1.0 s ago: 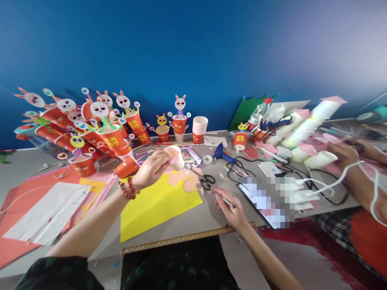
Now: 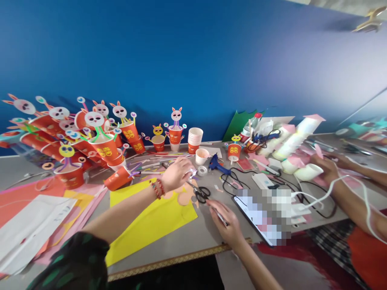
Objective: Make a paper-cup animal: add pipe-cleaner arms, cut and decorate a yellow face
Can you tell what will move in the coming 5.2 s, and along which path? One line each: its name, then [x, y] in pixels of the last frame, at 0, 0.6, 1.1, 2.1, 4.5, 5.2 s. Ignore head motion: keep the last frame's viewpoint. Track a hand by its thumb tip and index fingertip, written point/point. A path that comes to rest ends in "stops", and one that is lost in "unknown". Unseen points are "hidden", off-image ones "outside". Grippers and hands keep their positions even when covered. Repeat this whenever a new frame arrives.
black and clear pen: [220, 217] [210, 183] stops
yellow paper sheet with round cutouts: [150, 218] [150, 218] [150, 218] [145, 233] hidden [123, 227]
black-handled scissors: [198, 191] [198, 191] [198, 191] [198, 191] [188, 213] [185, 236]
left hand: [191, 172]/[194, 170] [176, 231]/[182, 206] [177, 236]/[182, 214] [121, 185]/[123, 180] unknown
right hand: [213, 209]/[206, 202] [207, 204]/[197, 197] [200, 214]/[196, 204] [211, 201]/[209, 195] [187, 219]/[190, 221] [185, 241]/[184, 248]

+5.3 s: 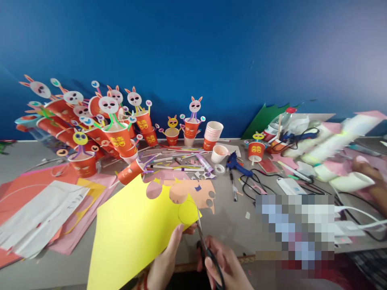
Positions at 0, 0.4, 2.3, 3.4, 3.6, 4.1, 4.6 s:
yellow paper sheet with round cutouts: [139, 230] [139, 229] [139, 221] hidden hidden hidden [138, 222]
black-handled scissors: [204, 245] [202, 232] [197, 218] [198, 222] [200, 222] [202, 226] [204, 231]
left hand: [182, 226]/[188, 226] [183, 225]/[184, 216] [179, 215]/[185, 214] unknown
right hand: [206, 256]/[202, 260] [201, 239]/[192, 245] [192, 223]/[186, 230] [194, 225]/[195, 239] [195, 226]/[197, 239] [199, 230]/[198, 243] [201, 234]/[201, 243]

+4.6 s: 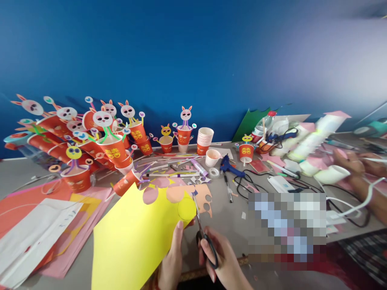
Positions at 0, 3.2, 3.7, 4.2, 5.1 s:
yellow paper sheet with round cutouts: [136, 234] hidden hidden hidden [149, 212]
black-handled scissors: [202, 234] [219, 254] [219, 254] [219, 254] [221, 258]
right hand: [199, 238]/[201, 248] [222, 265]/[225, 270] [224, 267]/[226, 270] [225, 267]/[227, 268] [222, 268]/[230, 271]

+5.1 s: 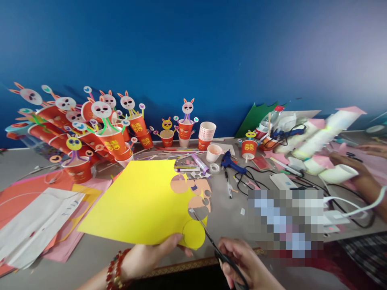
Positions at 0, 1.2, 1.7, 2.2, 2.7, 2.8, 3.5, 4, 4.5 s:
yellow paper sheet with round cutouts: [146, 205] [151, 199] [155, 193] [168, 185] [185, 192] [183, 192] [179, 192] stops
black-handled scissors: [218, 251] [217, 250] [220, 248] [218, 250] [206, 237] [206, 240] [198, 253] stops
left hand: [182, 235]/[191, 250] [182, 229]/[192, 248] [183, 227]/[190, 239] [182, 223]/[188, 216] [184, 215]/[193, 216] [186, 223]/[194, 221] [182, 236]/[183, 238] stops
right hand: [218, 261]/[226, 264] [218, 261]/[228, 265] [219, 264]/[230, 262] [222, 274]/[227, 261] [201, 248]/[214, 248] [197, 249]/[212, 248] [196, 262]/[200, 264] [195, 260]/[201, 265] [193, 260]/[199, 266]

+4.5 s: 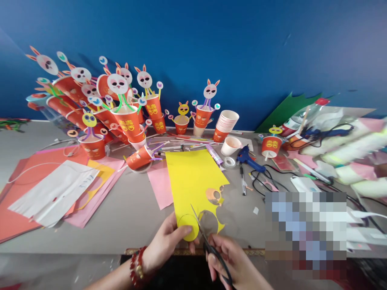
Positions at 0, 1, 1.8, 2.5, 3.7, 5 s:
left hand: [194, 225]/[195, 225] [194, 224]/[194, 226] [191, 220]/[194, 227] [190, 222]/[192, 229] [182, 215]/[182, 221] [186, 221]/[188, 227]
right hand: [207, 253]/[207, 256] [207, 249]/[211, 255] [205, 250]/[216, 256] [206, 258]/[219, 253] [209, 252]/[209, 259] [209, 255]/[211, 254]

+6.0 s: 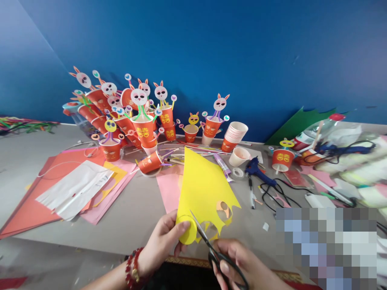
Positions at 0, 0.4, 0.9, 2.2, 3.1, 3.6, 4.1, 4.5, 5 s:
black-handled scissors: [212, 251] [217, 251] [218, 248] [219, 245] [210, 239] [211, 240] [209, 236] stops
left hand: [189, 220]/[191, 228] [196, 226]/[196, 237] [198, 226]/[198, 236] [196, 223]/[196, 234] [189, 216]/[188, 233] [190, 215]/[188, 230] [186, 210]/[188, 226] [187, 213]/[186, 230] [188, 214]/[187, 230]
right hand: [217, 263]/[216, 269] [219, 266]/[224, 267] [222, 263]/[226, 266] [218, 260]/[231, 258] [208, 256]/[222, 255] [213, 259]/[221, 252] [207, 254]/[217, 249] [201, 251]/[214, 247] [210, 254]/[216, 248]

